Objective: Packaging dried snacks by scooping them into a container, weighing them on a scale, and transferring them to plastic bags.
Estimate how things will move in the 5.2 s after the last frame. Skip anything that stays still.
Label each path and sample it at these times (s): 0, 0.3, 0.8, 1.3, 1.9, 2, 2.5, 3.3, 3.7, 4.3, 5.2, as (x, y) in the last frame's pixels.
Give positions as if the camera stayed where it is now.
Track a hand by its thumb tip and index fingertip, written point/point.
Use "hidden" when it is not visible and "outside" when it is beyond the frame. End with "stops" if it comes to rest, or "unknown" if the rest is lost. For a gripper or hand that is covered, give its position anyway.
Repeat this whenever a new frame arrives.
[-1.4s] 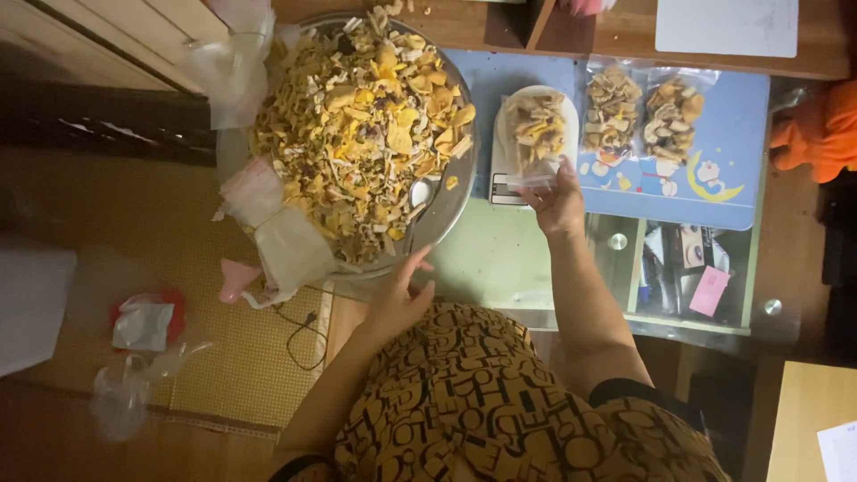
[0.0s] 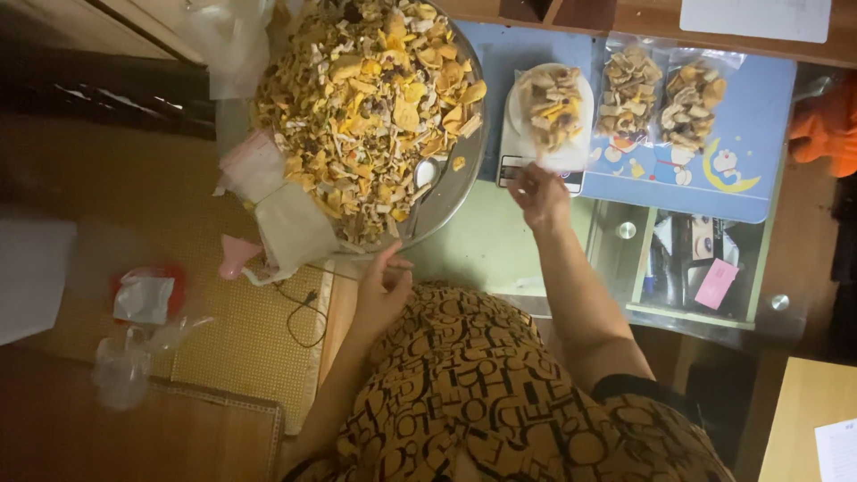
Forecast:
clear zip bag of dried snacks: (554, 112) (580, 119) (483, 267) (470, 284) (467, 297) (467, 297) (468, 300) (456, 281) (455, 286) (448, 279) (445, 244)
left hand: (408, 276)/(401, 243) (404, 269)/(397, 240) (454, 257)/(458, 225) (435, 263)/(447, 253) (455, 282)/(458, 269) (454, 283)/(459, 272) (457, 290)/(459, 280) (450, 274)/(448, 267) (454, 275)/(453, 272) (429, 257)/(426, 267) (456, 252)/(447, 220)
right hand: (531, 164)/(534, 166) (595, 141)/(594, 141) (520, 229)/(521, 226) (503, 257)/(504, 251) (484, 271)/(484, 265) (483, 278)/(486, 270) (480, 280)/(479, 277) (476, 274)/(472, 267) (469, 273)/(466, 277) (490, 264)/(487, 261) (457, 278)/(462, 239)

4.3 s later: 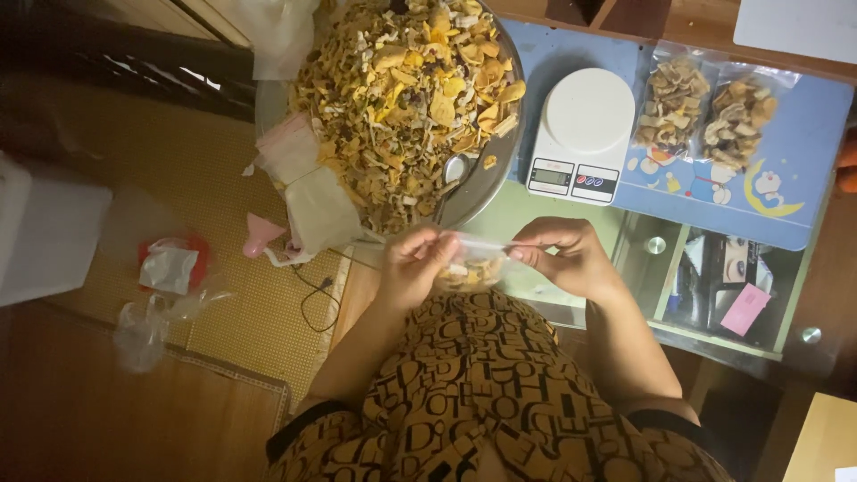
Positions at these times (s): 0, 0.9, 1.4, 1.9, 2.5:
clear zip bag of dried snacks: (471, 265) (469, 232) (465, 238) (484, 233) (652, 216)
left hand: (454, 241)/(450, 251) (480, 241)/(474, 208) (456, 210)/(463, 206) (486, 212)/(490, 208) (497, 203)/(506, 197)
right hand: (515, 254)/(512, 250) (478, 267)/(486, 230) (483, 270)/(490, 238) (506, 263)/(508, 240) (665, 234)/(683, 223)

